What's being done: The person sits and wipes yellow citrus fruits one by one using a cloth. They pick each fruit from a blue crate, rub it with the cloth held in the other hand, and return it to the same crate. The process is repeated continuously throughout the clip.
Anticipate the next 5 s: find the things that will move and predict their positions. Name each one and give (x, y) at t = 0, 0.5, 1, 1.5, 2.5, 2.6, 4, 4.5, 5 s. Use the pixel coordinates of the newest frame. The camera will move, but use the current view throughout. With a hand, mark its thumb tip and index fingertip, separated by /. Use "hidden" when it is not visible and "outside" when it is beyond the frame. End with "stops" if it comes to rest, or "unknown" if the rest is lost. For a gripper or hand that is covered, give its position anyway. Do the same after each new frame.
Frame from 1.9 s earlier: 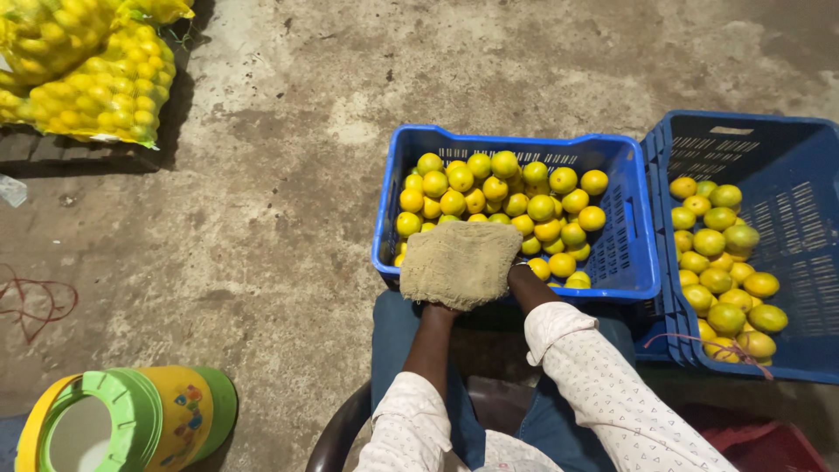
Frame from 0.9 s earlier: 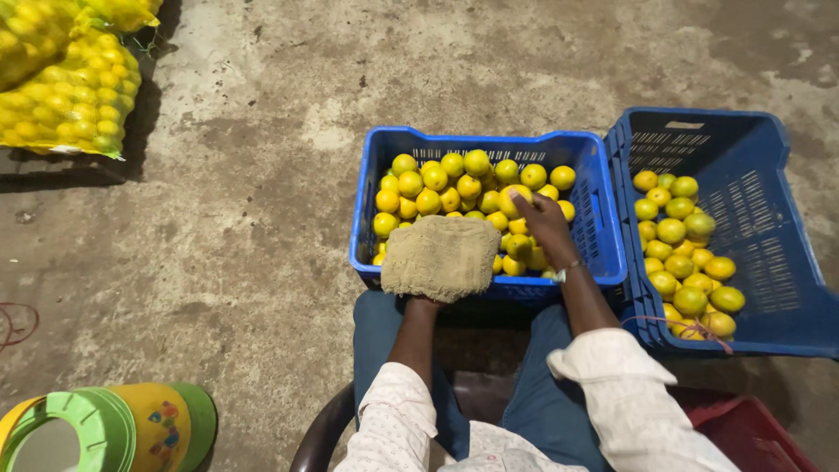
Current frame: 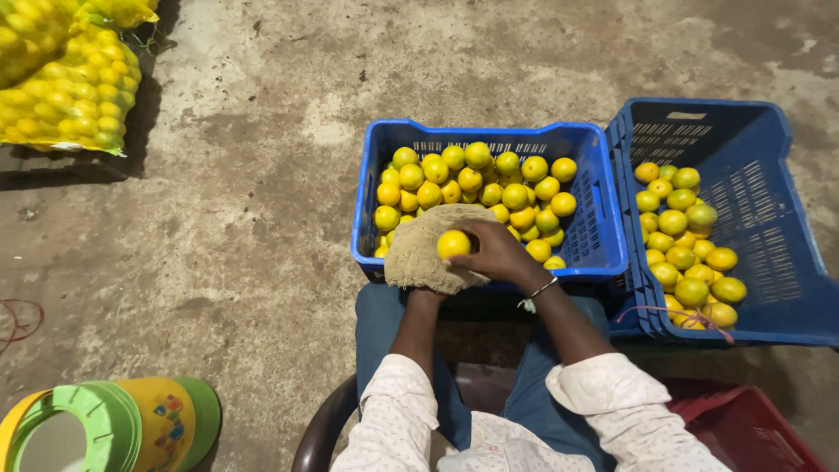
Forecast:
left hand: (425, 238)/(448, 226) (428, 238)/(450, 226) (430, 238)/(451, 226) (432, 239)/(451, 225) (435, 239)/(452, 223) (436, 240)/(452, 223) (463, 252)/(458, 227) stops
right hand: (449, 263)/(451, 229) (450, 248)/(457, 218) (461, 263)/(463, 226) (447, 261)/(456, 227) (432, 252)/(455, 230) (430, 256)/(451, 239) (445, 233)/(456, 221) (444, 250)/(457, 220) (443, 251)/(451, 222)

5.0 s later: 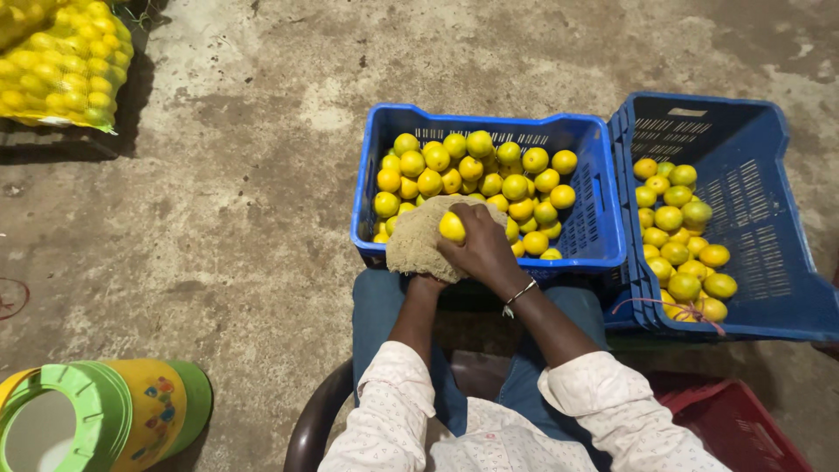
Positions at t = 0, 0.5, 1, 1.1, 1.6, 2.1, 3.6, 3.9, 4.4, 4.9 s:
right hand: (446, 237)/(455, 208) (446, 243)/(458, 217) (451, 231)/(469, 203) (453, 234)/(468, 206) (446, 247)/(458, 215) (442, 243)/(457, 209) (447, 254)/(451, 217) (453, 250)/(460, 210) (451, 248)/(464, 215) (460, 243)/(466, 210)

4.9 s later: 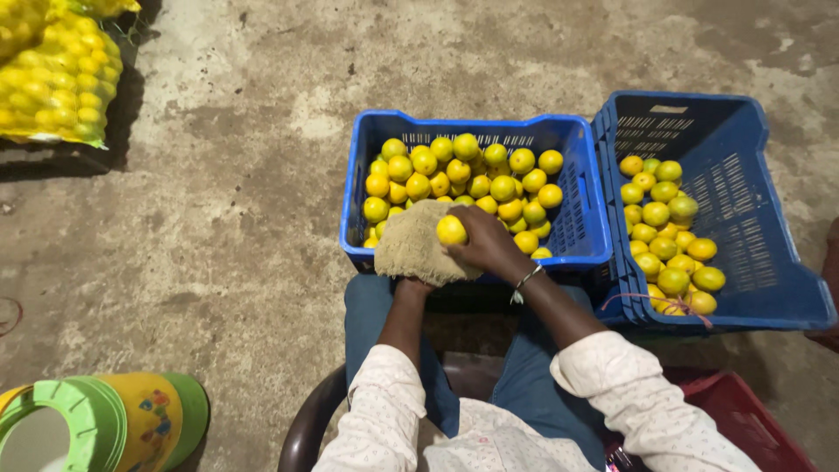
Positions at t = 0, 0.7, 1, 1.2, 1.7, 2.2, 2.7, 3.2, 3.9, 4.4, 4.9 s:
yellow citrus fruit: (451, 231) (446, 232) (442, 234) (447, 236) (448, 237) (445, 233) (450, 240) (446, 241) (442, 243) (439, 252) (444, 237)
right hand: (447, 246)/(452, 213) (433, 252)/(444, 217) (431, 254)/(439, 220) (432, 248)/(443, 215) (446, 254)/(452, 217) (437, 251)/(445, 218) (434, 260)/(445, 223) (437, 261)/(449, 224) (437, 263)/(443, 227) (439, 269)/(441, 229) (437, 251)/(449, 224)

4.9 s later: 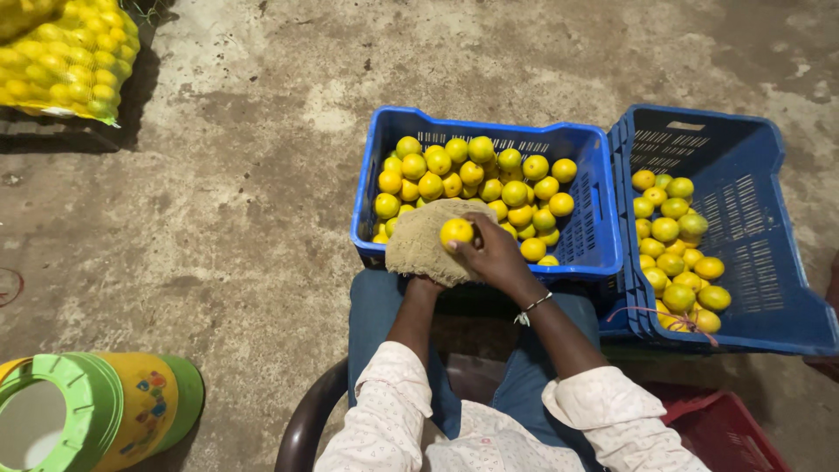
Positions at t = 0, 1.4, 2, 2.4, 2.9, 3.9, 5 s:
beige wiping cloth: hidden hidden hidden hidden hidden (443, 242) (451, 227)
yellow citrus fruit: (456, 235) (579, 213) (697, 247) stops
yellow citrus fruit: hidden hidden hidden hidden (515, 210) (503, 228) (534, 215)
right hand: (448, 249)/(461, 222) (560, 223)/(555, 207) (491, 240)/(492, 229) (496, 260)/(494, 253) (510, 212)/(521, 221) (483, 231)/(493, 212) (504, 208)/(520, 197)

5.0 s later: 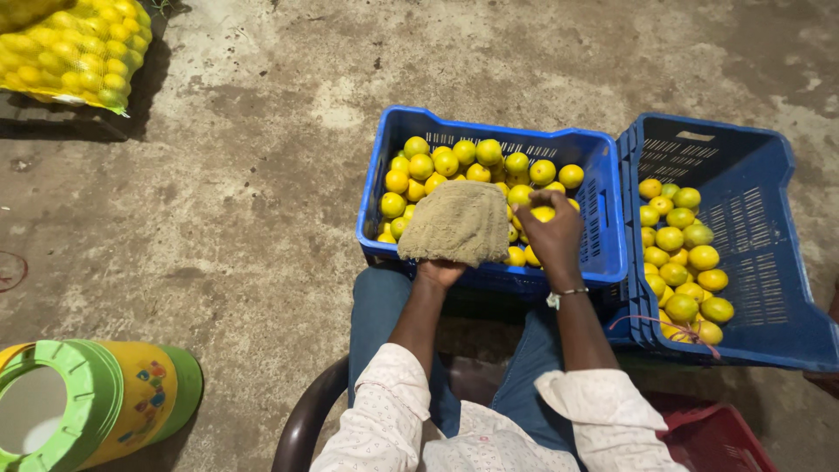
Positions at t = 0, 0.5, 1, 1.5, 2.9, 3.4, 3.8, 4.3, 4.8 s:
yellow citrus fruit: (541, 215) (532, 244) (497, 215) (473, 218) (471, 217) (467, 222) (470, 228) (467, 234) (486, 218)
right hand: (512, 206)/(527, 196) (515, 218)/(514, 228) (484, 223)/(503, 199) (458, 228)/(475, 211) (459, 231)/(466, 208) (460, 240)/(472, 203) (460, 238)/(478, 210) (460, 243)/(472, 216) (473, 239)/(489, 209)

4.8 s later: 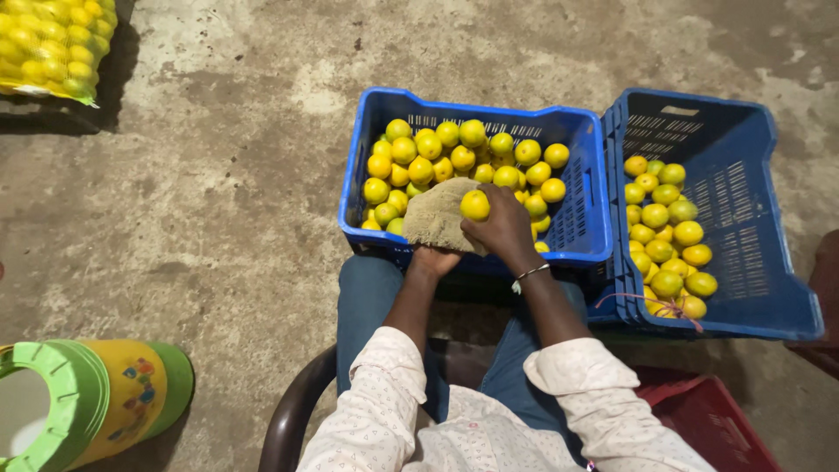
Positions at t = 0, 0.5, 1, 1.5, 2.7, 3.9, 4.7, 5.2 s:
yellow citrus fruit: (475, 206) (455, 216) (461, 220) (470, 210) stops
right hand: (462, 227)/(477, 196) (447, 227)/(458, 193) (450, 231)/(460, 202) (452, 227)/(471, 199) (450, 225)/(464, 201) (460, 219)/(470, 200) stops

